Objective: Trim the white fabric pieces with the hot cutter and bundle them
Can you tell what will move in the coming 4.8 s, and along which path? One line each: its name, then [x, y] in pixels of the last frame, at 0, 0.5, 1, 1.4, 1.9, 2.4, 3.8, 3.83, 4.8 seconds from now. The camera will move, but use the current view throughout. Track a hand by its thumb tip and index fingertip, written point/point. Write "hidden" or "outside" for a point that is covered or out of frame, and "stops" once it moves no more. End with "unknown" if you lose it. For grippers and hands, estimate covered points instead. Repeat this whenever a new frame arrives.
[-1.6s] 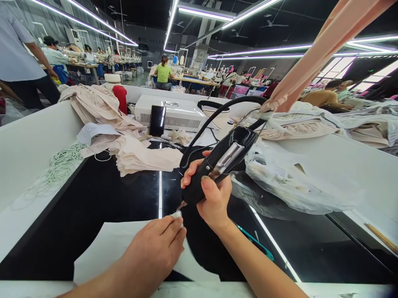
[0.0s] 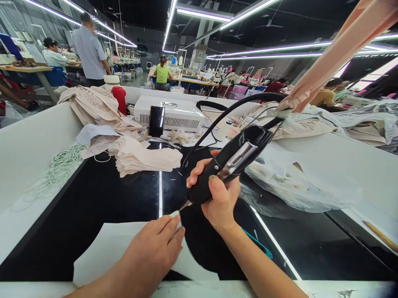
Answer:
black hot cutter: [229, 162] [223, 164] [221, 166] [219, 168] [247, 165] [289, 195] [279, 197] [278, 197] [291, 205]
white fabric piece: [124, 247] [124, 247] [124, 248] [124, 247] [113, 239] [125, 235] stops
left hand: [180, 241]/[183, 227] [180, 242]/[182, 227] [180, 240]/[183, 227] [180, 240]/[183, 227] [167, 226]/[173, 217] [194, 264]/[200, 251] [188, 266]/[200, 243] [187, 266]/[200, 243] [182, 262]/[187, 246]
right hand: [207, 174]/[210, 159] [201, 175]/[206, 158] [198, 175]/[204, 160] [197, 182]/[201, 161] [218, 183]/[220, 167] [252, 214]/[253, 179] [242, 213]/[246, 188] [242, 212]/[246, 188] [251, 224]/[253, 189]

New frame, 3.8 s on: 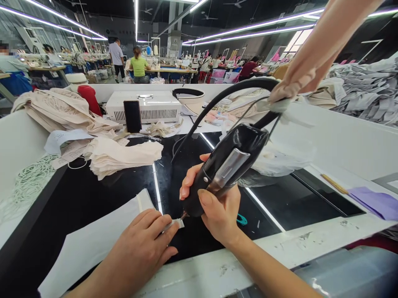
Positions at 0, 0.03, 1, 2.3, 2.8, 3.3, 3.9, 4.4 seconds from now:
black hot cutter: [226, 167] [225, 167] [233, 172] [219, 162] [221, 167] [222, 171] [226, 169] [215, 156]
white fabric piece: [104, 233] [104, 234] [104, 233] [100, 237] [99, 237] [99, 238] [94, 235] [151, 219]
left hand: [172, 248]/[180, 225] [172, 248]/[180, 225] [165, 246]/[168, 230] [164, 247]/[165, 232] [163, 246]/[166, 229] [163, 244]/[166, 230] [153, 229]/[158, 222] [145, 225]/[151, 227]
right hand: [197, 189]/[202, 165] [197, 188]/[202, 165] [203, 198]/[207, 165] [189, 186]/[195, 159] [192, 191]/[195, 161] [193, 199]/[195, 165] [196, 193]/[198, 163] [191, 170]/[197, 161]

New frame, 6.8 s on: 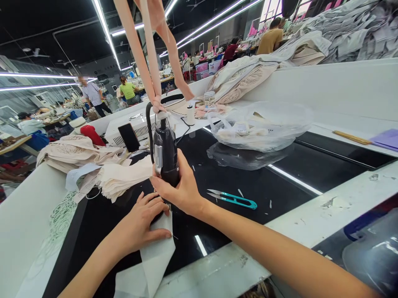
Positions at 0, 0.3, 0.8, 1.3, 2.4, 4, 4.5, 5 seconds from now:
black hot cutter: [165, 155] [167, 155] [167, 160] [167, 166] [178, 169] [197, 179] [183, 162] [158, 158]
white fabric piece: [155, 255] [155, 256] [156, 256] [156, 257] [168, 231] [159, 247] stops
left hand: [168, 233]/[167, 218] [167, 233]/[166, 218] [167, 233]/[168, 218] [168, 232]/[174, 208] [162, 239]/[166, 241] [155, 223]/[162, 215] [154, 227]/[161, 218] [154, 227]/[162, 218]
right hand: [150, 179]/[162, 167] [151, 179]/[162, 167] [151, 184]/[161, 171] [150, 190]/[160, 178] [159, 184]/[164, 172] [184, 189]/[178, 167] [164, 183]/[169, 163] [141, 172]/[151, 159]

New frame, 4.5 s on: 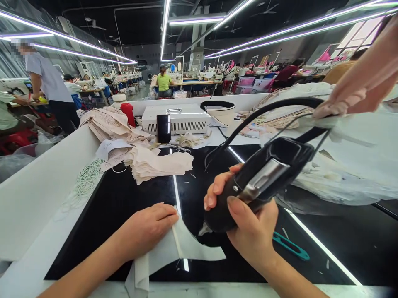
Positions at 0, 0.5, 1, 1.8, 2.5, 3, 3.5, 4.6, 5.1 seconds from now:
white fabric piece: [171, 248] [171, 248] [171, 249] [171, 248] [173, 249] [174, 250] [189, 246] [178, 241] [177, 237]
left hand: [171, 225]/[180, 219] [171, 225]/[181, 219] [171, 225]/[181, 219] [171, 227]/[181, 221] [174, 237]/[184, 234] [170, 237]/[184, 236] [185, 245]/[194, 240] [178, 251]/[192, 247] [180, 250]/[191, 248]
right hand: [226, 194]/[230, 173] [191, 170]/[201, 160] [190, 171]/[200, 164] [201, 181]/[210, 170] [198, 186]/[207, 172] [202, 191]/[212, 179] [237, 209]/[244, 195] [213, 202]/[224, 185] [203, 195]/[213, 182]

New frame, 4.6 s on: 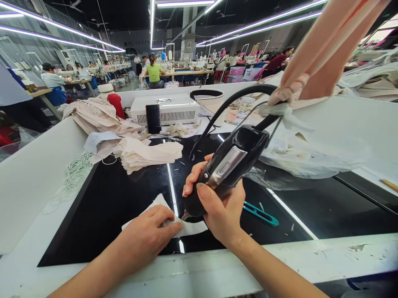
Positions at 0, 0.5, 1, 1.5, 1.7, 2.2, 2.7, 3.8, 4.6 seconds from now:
black hot cutter: hidden hidden [235, 140] [275, 129] stops
white fabric piece: [169, 222] [168, 219] [185, 216] [164, 185] [160, 150] [152, 153] [149, 153] hidden hidden
pale blue paper label: [100, 139] [100, 139] [100, 139] [100, 139] [100, 139] [100, 139] [106, 137] [159, 136] [152, 151]
left hand: [169, 230]/[182, 226] [171, 229]/[181, 227] [182, 211]/[180, 209] [169, 155]/[171, 152] [146, 132]/[150, 129] [134, 146]/[138, 145] [102, 149]/[102, 138] [151, 137]/[152, 139] [128, 151]/[146, 144]
right hand: [196, 181]/[206, 166] [187, 176]/[197, 164] [234, 168]/[251, 153] [166, 185]/[162, 189] [171, 150]/[169, 153] [168, 148]/[165, 149] [168, 155]/[164, 155] [171, 141]/[163, 134] [162, 164]/[154, 158]

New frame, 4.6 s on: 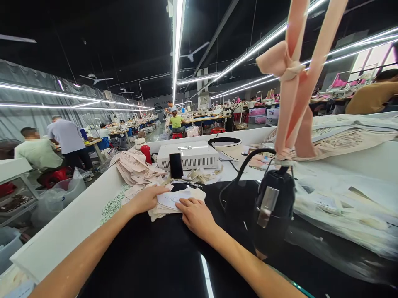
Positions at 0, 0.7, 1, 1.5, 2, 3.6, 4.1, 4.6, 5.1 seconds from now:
stack of cream fabric pieces: [176, 205] [175, 200] [173, 200] [172, 200] [173, 198] [163, 207] [163, 208] [166, 213] [164, 208]
pale blue paper label: [174, 199] [172, 196] [172, 195] [170, 195] [174, 196] [183, 201] [181, 207] [183, 208] [156, 197]
white rubber band: hidden [138, 201] [140, 201] [132, 209] [172, 210] hidden hidden hidden [177, 205]
left hand: [152, 196]/[168, 189] [134, 204]/[137, 202] [137, 204]/[138, 208] [133, 202]/[135, 201] [172, 219]/[176, 190] unknown
right hand: [184, 213]/[176, 205] [182, 210]/[177, 202] [181, 212]/[177, 203] [178, 212]/[175, 203] [176, 213]/[173, 204] [179, 205]/[178, 208] [182, 199]/[184, 204] [190, 200]/[193, 203] [180, 203]/[183, 207]

